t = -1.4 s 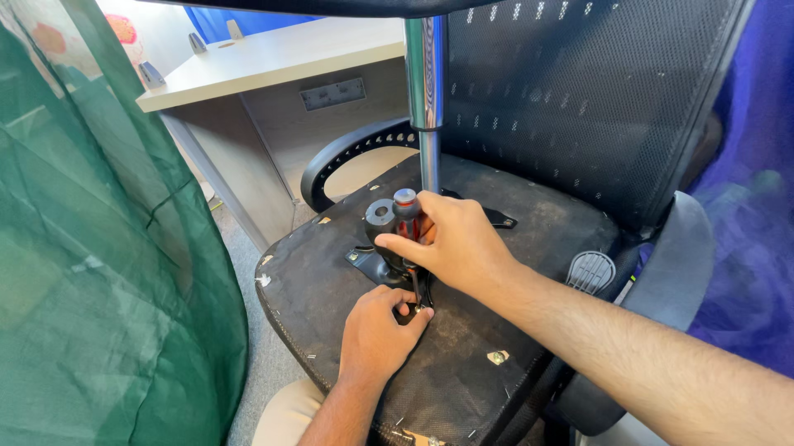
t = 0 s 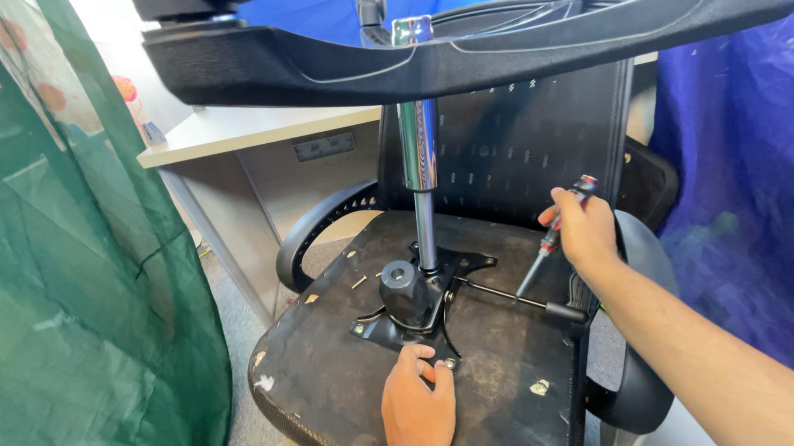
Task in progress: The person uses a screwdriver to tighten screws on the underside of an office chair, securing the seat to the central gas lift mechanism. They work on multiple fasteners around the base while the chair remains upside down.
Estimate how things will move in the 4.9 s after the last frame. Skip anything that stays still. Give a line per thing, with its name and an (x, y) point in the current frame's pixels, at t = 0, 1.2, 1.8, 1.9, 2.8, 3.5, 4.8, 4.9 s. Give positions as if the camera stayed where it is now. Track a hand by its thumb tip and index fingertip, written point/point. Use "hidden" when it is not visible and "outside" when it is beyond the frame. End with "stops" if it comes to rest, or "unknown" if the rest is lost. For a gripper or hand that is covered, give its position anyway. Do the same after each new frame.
red and black screwdriver: (555, 230) (611, 258) (604, 286) (605, 289) (584, 254) (556, 268) (463, 256) (461, 258)
black office chair: (434, 266) (461, 262) (452, 278) (454, 277) (463, 266) stops
small metal screw: hidden (422, 333) (422, 333) (422, 333) (422, 333) hidden (441, 320) (441, 322)
left hand: (440, 365)/(429, 352) (349, 361)/(297, 360) (397, 341)/(389, 345) (409, 341)/(397, 343) (469, 367)/(462, 388) (490, 344)/(490, 321) (432, 330)/(432, 319) (432, 331)/(434, 321)
right hand: (558, 191)/(548, 218) (612, 209)/(612, 230) (606, 234)/(602, 252) (605, 237)/(605, 256) (609, 207)/(597, 231) (550, 220)/(552, 238) (450, 209)/(455, 228) (450, 211)/(453, 232)

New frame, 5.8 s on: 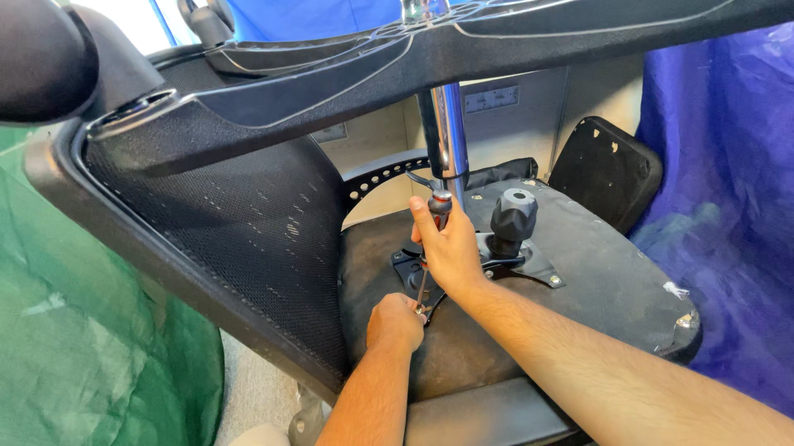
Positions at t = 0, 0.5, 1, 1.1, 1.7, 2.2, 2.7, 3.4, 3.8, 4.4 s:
red and black screwdriver: (432, 242) (414, 248) (417, 244) (414, 247) (411, 247) (413, 248) (414, 249) (403, 246) (406, 247) (410, 249)
left hand: (423, 318)/(419, 313) (423, 317)/(421, 314) (419, 321)/(424, 317) (419, 322)/(424, 319) (424, 322)/(423, 320) (436, 322)/(424, 319) stops
right hand: (414, 203)/(421, 220) (404, 214)/(394, 211) (391, 225)/(404, 201) (401, 217)/(399, 204) (403, 219)/(390, 210) (405, 219)/(389, 206) (397, 220)/(391, 207) (382, 226)/(388, 218) (405, 218)/(386, 212) (384, 228)/(395, 203)

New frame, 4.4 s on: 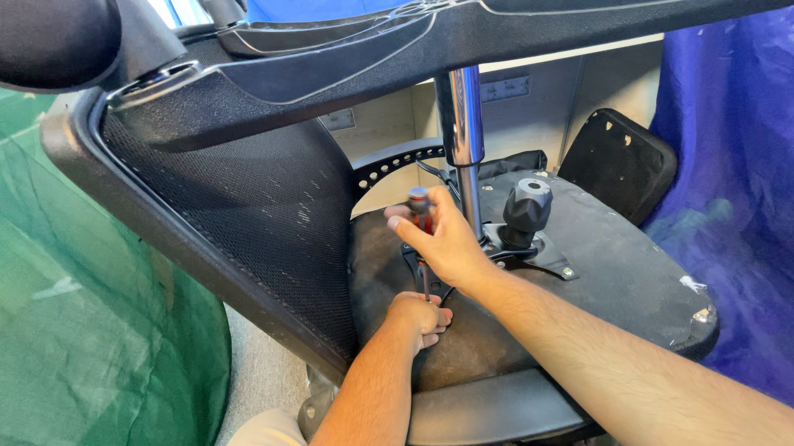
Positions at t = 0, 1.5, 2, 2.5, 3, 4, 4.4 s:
right hand: (395, 219)/(406, 194) (405, 223)/(415, 216) (400, 227)/(414, 211) (404, 216)/(414, 198) (406, 211)/(401, 198) (407, 213)/(397, 202) (414, 211)/(398, 196)

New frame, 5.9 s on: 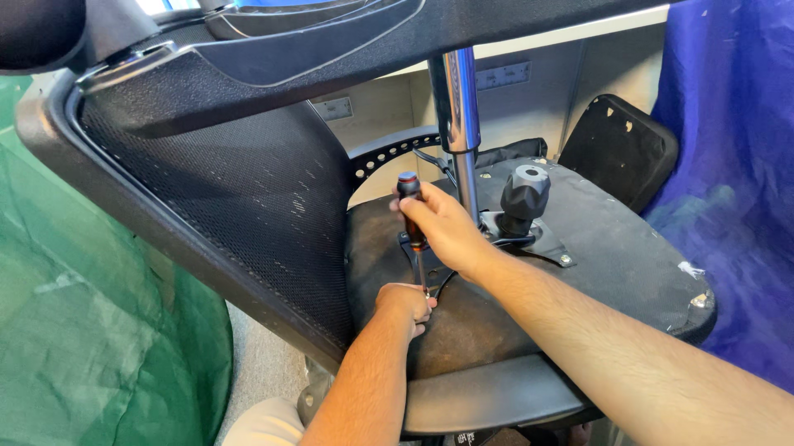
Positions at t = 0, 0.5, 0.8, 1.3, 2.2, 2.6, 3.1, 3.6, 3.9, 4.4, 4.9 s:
left hand: (421, 300)/(426, 290) (428, 308)/(425, 295) (420, 313)/(425, 296) (413, 299)/(418, 291) (411, 288)/(418, 290) stops
right hand: (402, 199)/(391, 194) (392, 212)/(396, 201) (405, 206)/(395, 192) (403, 197)/(392, 193) (394, 202)/(409, 196) (391, 210)/(404, 201) (392, 211)/(405, 201) (387, 211)/(405, 199) (386, 201)/(388, 200) (386, 205)/(395, 198) (383, 204)/(397, 197)

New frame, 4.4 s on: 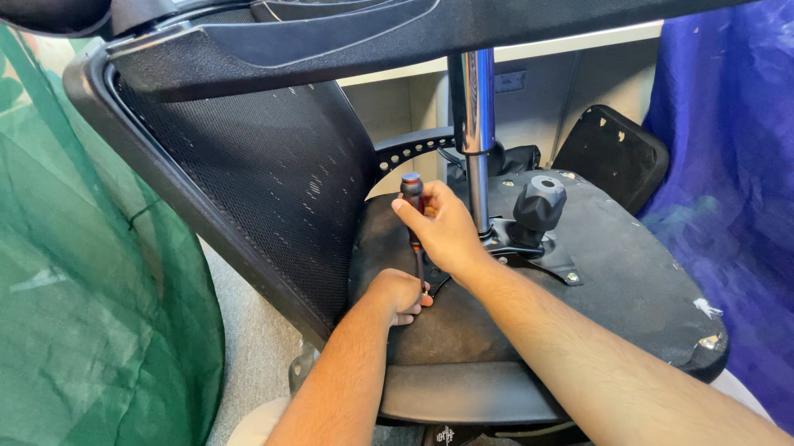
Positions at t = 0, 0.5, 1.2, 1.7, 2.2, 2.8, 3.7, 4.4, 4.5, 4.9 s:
right hand: (397, 204)/(406, 197) (396, 202)/(408, 196) (402, 201)/(403, 189) (400, 200)/(395, 198) (398, 202)/(394, 199) (380, 209)/(396, 201) (398, 206)/(399, 202) (393, 212)/(410, 211) stops

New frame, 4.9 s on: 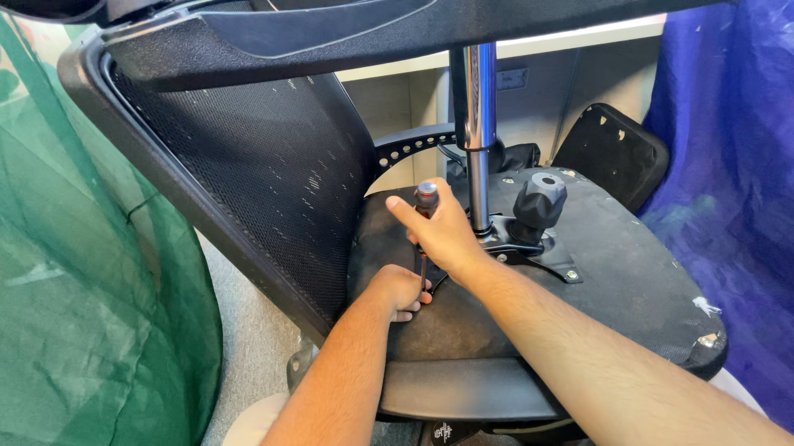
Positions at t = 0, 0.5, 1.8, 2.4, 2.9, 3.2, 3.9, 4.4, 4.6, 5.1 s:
left hand: (420, 279)/(427, 287) (419, 281)/(427, 289) (420, 280)/(428, 288) (420, 281)/(427, 288) (426, 287)/(427, 291) (425, 296)/(419, 289) stops
right hand: (396, 208)/(414, 203) (397, 206)/(413, 200) (395, 208)/(398, 187) (389, 202)/(394, 190) (407, 201)/(408, 177) (410, 197)/(412, 174) (407, 197)/(412, 177) (402, 208)/(404, 187) (385, 217)/(401, 201) (391, 213)/(394, 205)

